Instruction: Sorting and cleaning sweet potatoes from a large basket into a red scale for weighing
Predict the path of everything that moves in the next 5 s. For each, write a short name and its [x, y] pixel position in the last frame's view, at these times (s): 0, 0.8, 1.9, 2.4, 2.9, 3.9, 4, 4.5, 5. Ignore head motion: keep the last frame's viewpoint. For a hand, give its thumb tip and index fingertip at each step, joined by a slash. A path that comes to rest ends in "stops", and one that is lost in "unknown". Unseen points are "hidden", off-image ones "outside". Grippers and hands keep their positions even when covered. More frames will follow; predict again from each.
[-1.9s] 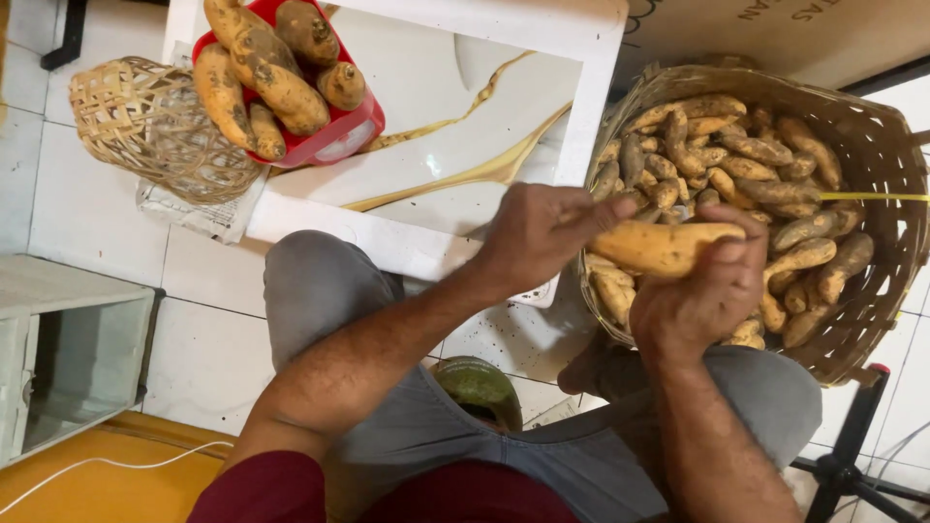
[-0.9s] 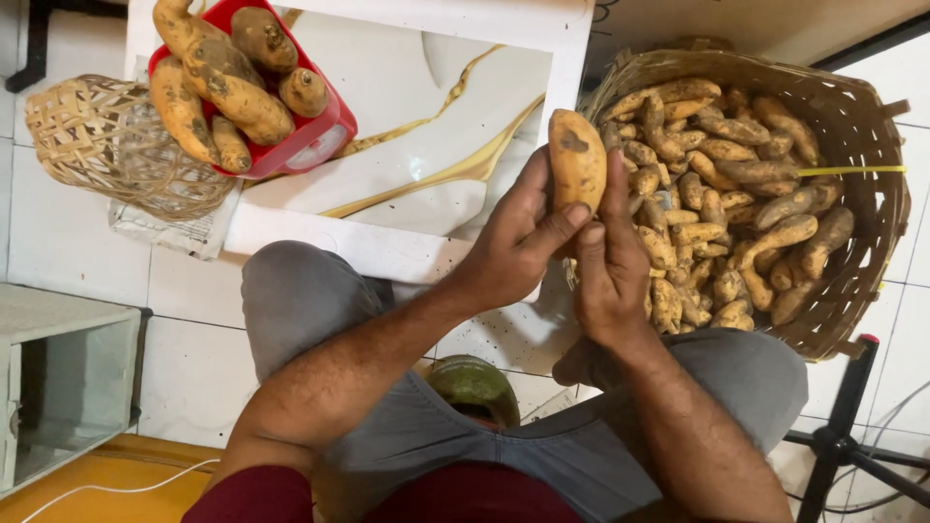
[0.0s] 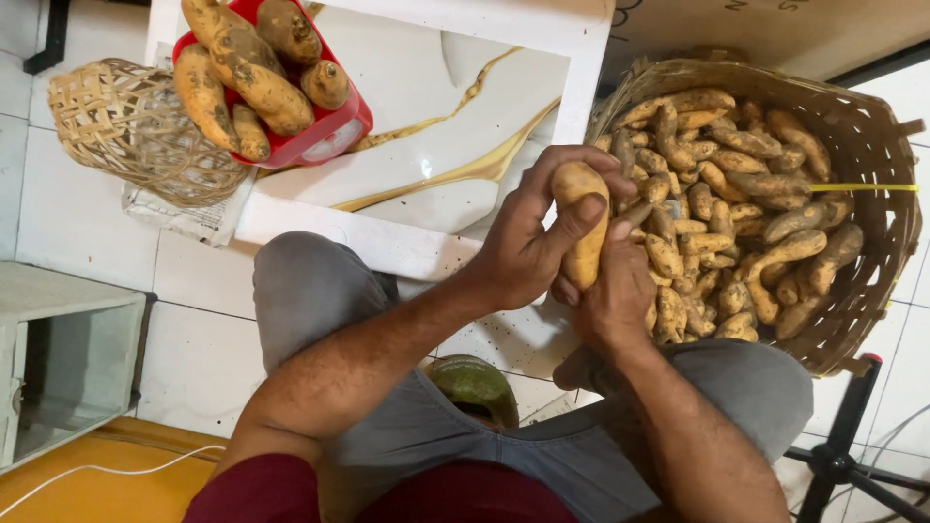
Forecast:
plump orange sweet potato with a dark patch: [581, 221] [565, 213] [553, 196] [580, 194] [580, 220] [576, 222] [562, 220] [562, 234] [571, 228]
left hand: [607, 205]/[620, 166] [549, 161]/[591, 160] [572, 163]/[565, 149] [598, 192]/[595, 145] [593, 191]/[608, 149] [623, 229]/[605, 184] [611, 211]/[588, 186] [583, 190]/[557, 215] [558, 178]/[580, 199]
right hand: [632, 222]/[571, 290] [564, 233]/[574, 197] [581, 232]/[558, 194] [577, 229]/[580, 205] [606, 225]/[577, 260] [626, 220]/[569, 252] [608, 237]/[557, 263] [604, 257]/[562, 254] [594, 242]/[545, 225]

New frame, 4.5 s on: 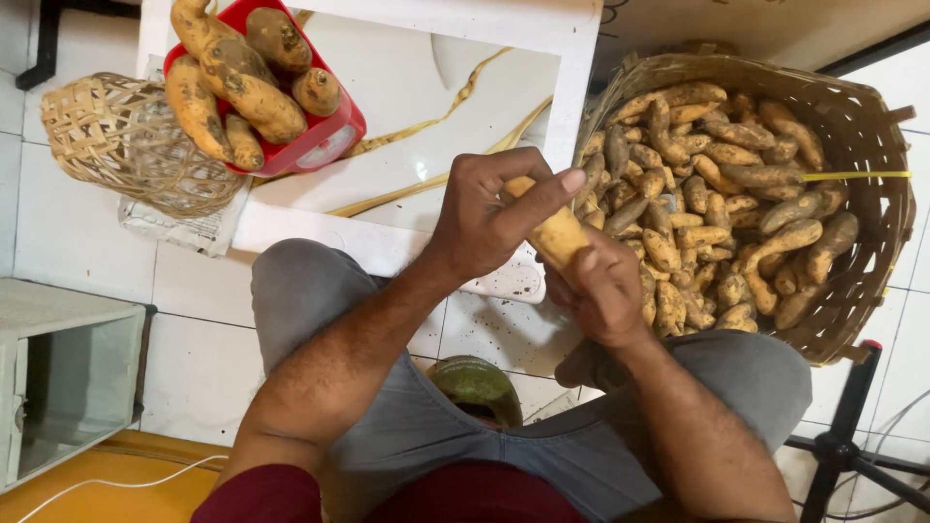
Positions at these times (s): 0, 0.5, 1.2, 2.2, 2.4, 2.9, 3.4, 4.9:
plump orange sweet potato with a dark patch: [554, 230] [562, 224] [563, 215] [565, 215] [574, 232] [565, 219] [557, 232] [432, 178]
left hand: [571, 185]/[547, 211] [546, 174]/[570, 194] [597, 209]/[569, 210] [556, 173]/[587, 140] [615, 227]/[604, 196] [595, 213]/[585, 209] [542, 175]/[563, 189] [452, 207]/[399, 130]
right hand: [596, 251]/[554, 250] [585, 237]/[537, 222] [574, 247]/[559, 283] [618, 239]/[560, 244] [606, 223]/[549, 235] [616, 211]/[604, 214] [582, 231]/[557, 204] [467, 236]/[445, 197]

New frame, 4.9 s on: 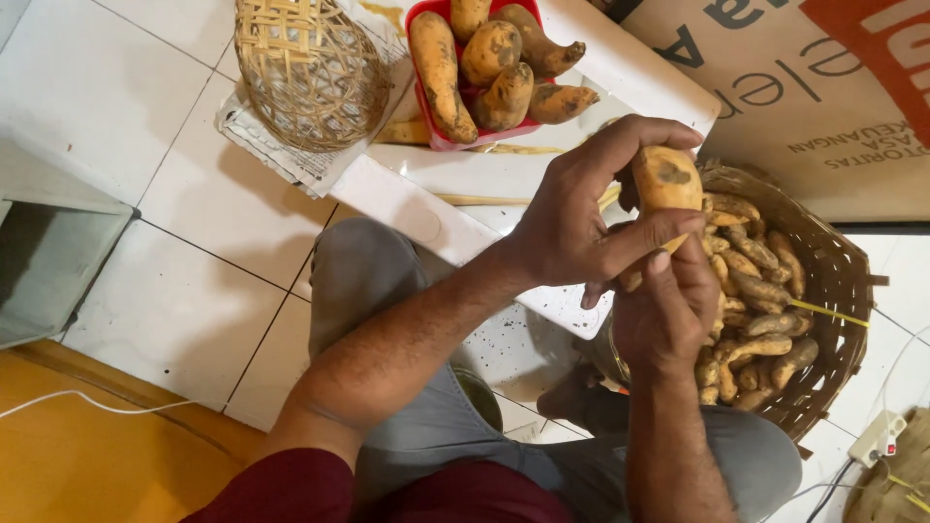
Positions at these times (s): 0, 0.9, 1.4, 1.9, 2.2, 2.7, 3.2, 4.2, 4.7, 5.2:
plump orange sweet potato with a dark patch: [664, 196] [675, 173] [603, 164] [571, 155] [528, 142] [492, 115] [494, 97] [498, 92] [492, 107] [482, 124]
long curved orange sweet potato: [437, 76] [467, 93] [484, 91] [492, 80] [490, 65] [495, 48] [485, 43] [480, 45] [480, 53] [475, 66]
left hand: [683, 228]/[686, 147] [456, 110]/[490, 107] [497, 137]/[507, 117] [463, 90]/[509, 53] [461, 79]/[504, 37] [483, 72]/[502, 13] [480, 122]/[536, 46] [473, 113]/[526, 58] [483, 129]/[521, 83] [490, 140]/[529, 59]
right hand: [660, 257]/[640, 217] [677, 202]/[672, 144] [590, 176]/[649, 124] [562, 165]/[611, 127] [525, 147]/[567, 113] [506, 124]/[509, 81] [518, 106]/[525, 73] [528, 161]/[512, 154] [530, 162]/[515, 150] [523, 174]/[512, 167]

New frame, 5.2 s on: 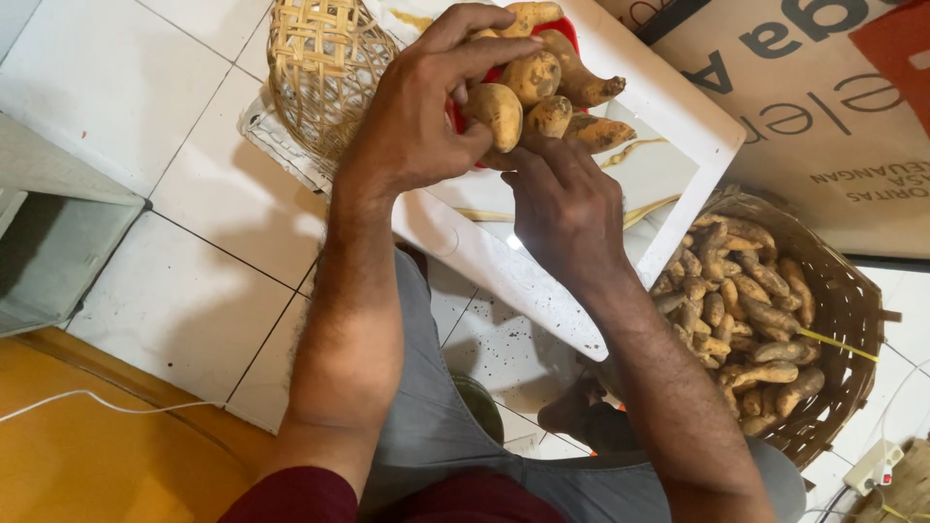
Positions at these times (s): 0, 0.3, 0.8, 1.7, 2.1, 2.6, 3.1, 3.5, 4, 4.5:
plump orange sweet potato with a dark patch: [496, 113] [497, 120] [514, 121] outside stops
long curved orange sweet potato: [479, 46] [476, 54] [486, 43] [744, 132] stops
left hand: [487, 127]/[536, 44] [471, 102]/[523, 2] [472, 83]/outside [644, 224]/[626, 228] [653, 269]/[666, 248] [610, 323]/[623, 304] [625, 343]/[639, 333] [626, 349]/[637, 339] stops
right hand: [518, 166]/[508, 158] [509, 169]/[522, 157] [513, 170]/[536, 161] [588, 264]/[588, 290] [671, 256]/[679, 257] [799, 328]/[807, 311] [668, 363]/[659, 359] [632, 362]/[622, 350] [616, 357]/[605, 343] [637, 335]/[643, 320]

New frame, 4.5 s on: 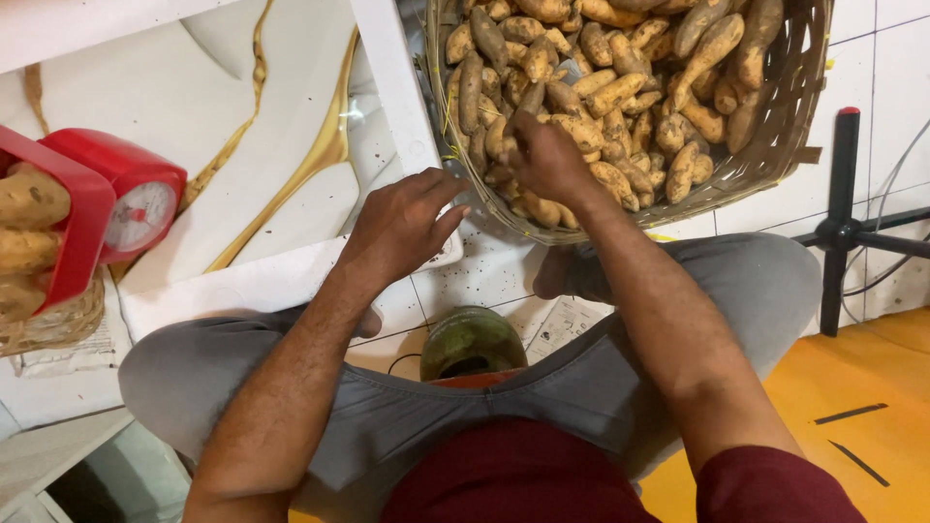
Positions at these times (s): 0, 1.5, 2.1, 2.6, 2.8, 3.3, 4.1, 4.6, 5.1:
slender yellow sweet potato with dirt spots: hidden [531, 141] [546, 141] [549, 192] [533, 156] [514, 121] [539, 129] [527, 135] [518, 136]
left hand: [462, 210]/[466, 186] [510, 105]/[530, 156] [567, 149]/[557, 133] [552, 143]/[568, 192] [528, 103]/[561, 122] [515, 78]/[519, 46] [519, 116]/[531, 12] [499, 127]/[507, 44] [486, 128]/[496, 59]
right hand: [511, 161]/[509, 141] [572, 80]/[535, 91] [588, 90]/[554, 84] [583, 103]/[558, 124] [549, 132]/[552, 67] [494, 158]/[528, 118] [576, 121]/[525, 164] [563, 121]/[519, 170] [552, 114]/[511, 169]

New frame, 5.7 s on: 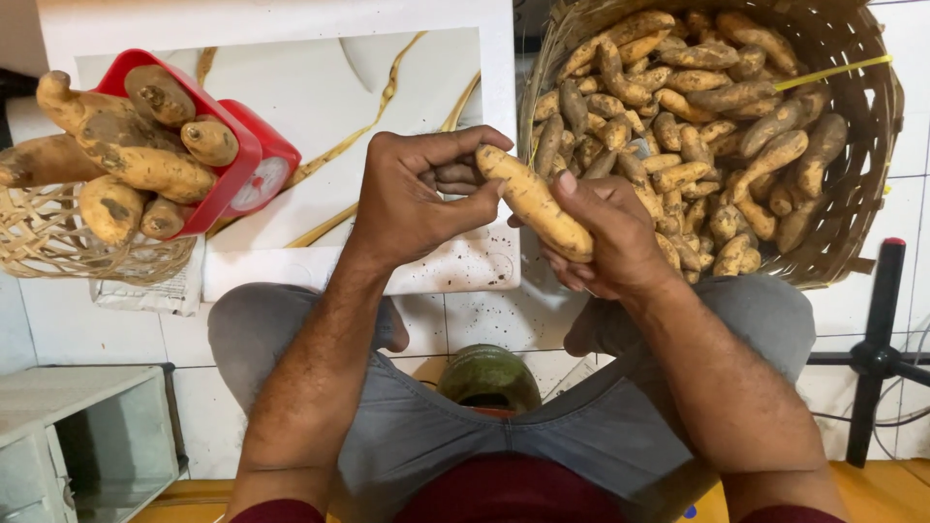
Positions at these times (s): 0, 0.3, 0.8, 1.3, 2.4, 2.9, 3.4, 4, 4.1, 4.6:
slender yellow sweet potato with dirt spots: [535, 202] [542, 192] [542, 193] [541, 193] [541, 194] [541, 194] [554, 180] [554, 169] [554, 171] [546, 174]
left hand: [496, 197]/[500, 141] [490, 195]/[502, 152] [487, 194]/[502, 151] [480, 194]/[503, 153] [477, 197]/[505, 161] [482, 197]/[505, 160] [450, 159]/[477, 130] [504, 184]/[499, 123] [499, 182]/[497, 126] [490, 183]/[497, 133]
right hand: [565, 179]/[537, 235] [587, 174]/[561, 168] [580, 176]/[560, 166] [579, 174]/[560, 171] [574, 173]/[562, 176] [569, 176]/[557, 179] [598, 161]/[571, 158] [548, 197]/[572, 145] [546, 199]/[571, 149] [540, 198]/[562, 158]

